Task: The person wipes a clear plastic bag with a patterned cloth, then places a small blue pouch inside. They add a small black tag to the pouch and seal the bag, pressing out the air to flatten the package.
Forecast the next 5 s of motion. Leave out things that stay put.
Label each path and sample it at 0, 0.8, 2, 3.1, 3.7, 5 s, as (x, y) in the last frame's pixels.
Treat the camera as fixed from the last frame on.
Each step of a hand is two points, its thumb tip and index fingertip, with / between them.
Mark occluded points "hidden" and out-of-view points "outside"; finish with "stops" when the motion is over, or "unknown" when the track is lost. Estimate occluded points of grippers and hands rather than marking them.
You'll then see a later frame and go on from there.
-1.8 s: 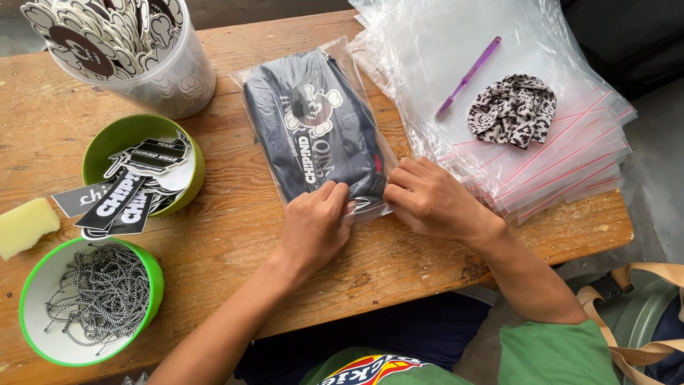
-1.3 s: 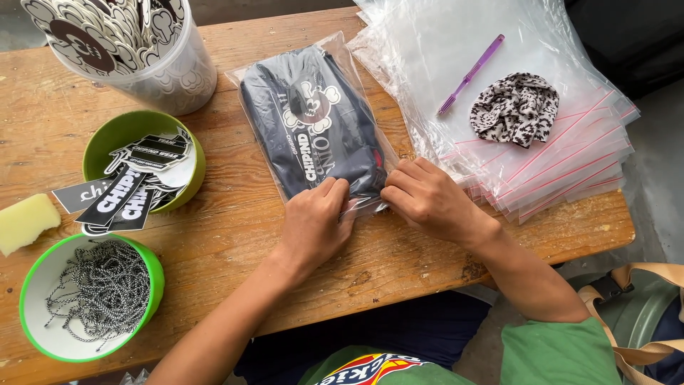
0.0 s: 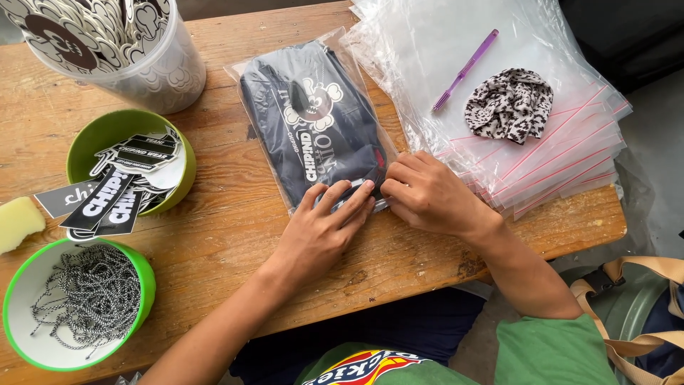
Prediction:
left hand: (355, 215)/(366, 206) (346, 213)/(375, 194) (344, 205)/(356, 197) (349, 205)/(360, 198) (349, 205)/(364, 197) (339, 204)/(356, 191)
right hand: (388, 192)/(391, 192) (391, 189)/(385, 193) (385, 192)/(386, 198) (375, 189)/(382, 197) (386, 186)/(382, 197) (367, 190)/(366, 193)

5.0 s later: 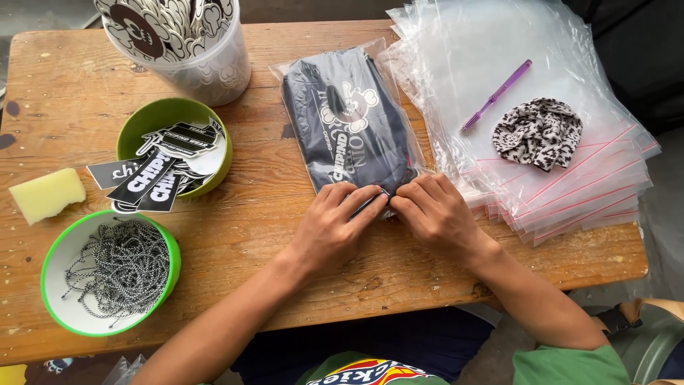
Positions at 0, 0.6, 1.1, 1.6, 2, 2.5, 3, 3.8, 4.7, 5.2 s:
clear plastic bag with dark blue pouch: (348, 128) (352, 128) (352, 128) (357, 132) (358, 131) (357, 130) (357, 131) (370, 132) stops
left hand: (367, 208)/(384, 198) (370, 208)/(384, 197) (373, 210)/(386, 197) (372, 209)/(379, 191) (363, 219)/(380, 192) (361, 220)/(375, 189) (364, 216)/(375, 189) (361, 221)/(360, 190) (355, 223)/(358, 187) (355, 222)/(355, 188)
right hand: (394, 198)/(392, 201) (403, 200)/(395, 204) (393, 201)/(391, 205) (394, 202)/(394, 207) (391, 202)/(390, 209) (395, 203)/(398, 205) (389, 205)/(389, 209) (380, 211)/(385, 210) (377, 209)/(382, 211) (383, 211)/(381, 215)

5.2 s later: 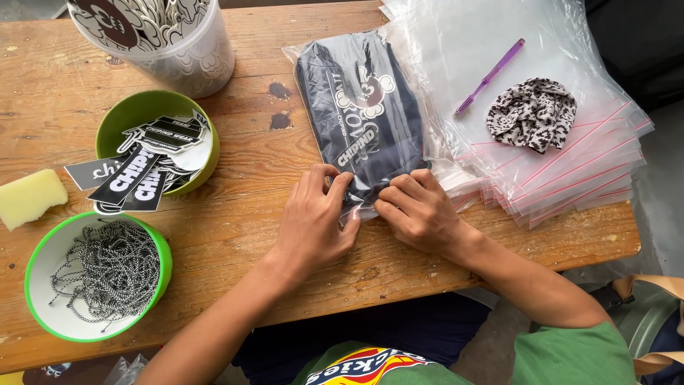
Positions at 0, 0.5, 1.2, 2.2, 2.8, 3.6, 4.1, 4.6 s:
clear plastic bag with dark blue pouch: (361, 120) (362, 120) (364, 121) (365, 123) (364, 124) (365, 124) (362, 128) (344, 164)
left hand: (350, 212)/(349, 178) (348, 216)/(352, 177) (346, 217)/(350, 177) (355, 230)/(355, 178) (355, 232)/(356, 179) (355, 232)/(358, 180) (341, 234)/(340, 187) (363, 235)/(370, 177)
right hand: (378, 200)/(376, 205) (371, 202)/(372, 204) (370, 200)/(374, 201) (364, 205)/(368, 208) (363, 207)/(365, 209) (364, 210)/(362, 213) (377, 206)/(390, 148) (390, 104)/(424, 88)

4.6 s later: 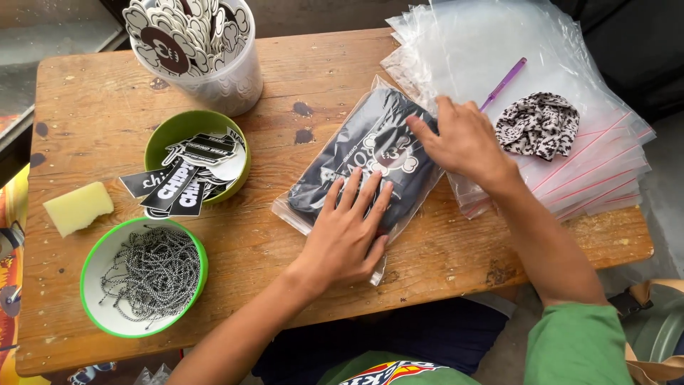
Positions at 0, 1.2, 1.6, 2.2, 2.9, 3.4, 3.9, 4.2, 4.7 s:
clear plastic bag with dark blue pouch: (366, 173) (378, 184) (371, 196) (366, 198) (368, 199) (365, 198) (368, 200) (368, 201) (368, 207)
left hand: (385, 238)/(392, 184) (367, 192)/(375, 176) (367, 180)/(370, 139) (357, 197)/(363, 154) (378, 178)/(381, 142) (366, 181)/(380, 148) (367, 184)/(381, 149) (373, 205)/(378, 188) (366, 239)/(368, 236)
right hand: (406, 119)/(436, 104) (378, 202)/(394, 159) (382, 179)/(379, 163) (352, 203)/(375, 145) (364, 202)/(374, 150) (367, 213)/(381, 163) (375, 231)/(388, 180) (377, 231)/(387, 182) (302, 165)/(313, 165)

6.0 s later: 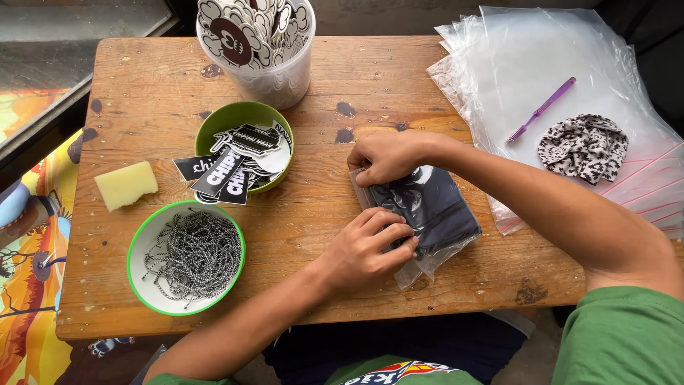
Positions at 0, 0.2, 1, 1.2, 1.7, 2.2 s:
clear plastic bag with dark blue pouch: (417, 212) (418, 212) (419, 214) (420, 216) (406, 210) (456, 212)
left hand: (412, 247)/(414, 245) (412, 248)/(415, 246) (411, 246)/(414, 244) (412, 247)/(414, 244) (366, 199)/(350, 184) (423, 236)/(388, 181)
right hand: (360, 181)/(370, 183) (358, 184)/(372, 183) (359, 175)/(367, 176) (358, 173)/(367, 173) (393, 222)/(417, 156) (542, 193)/(517, 185)

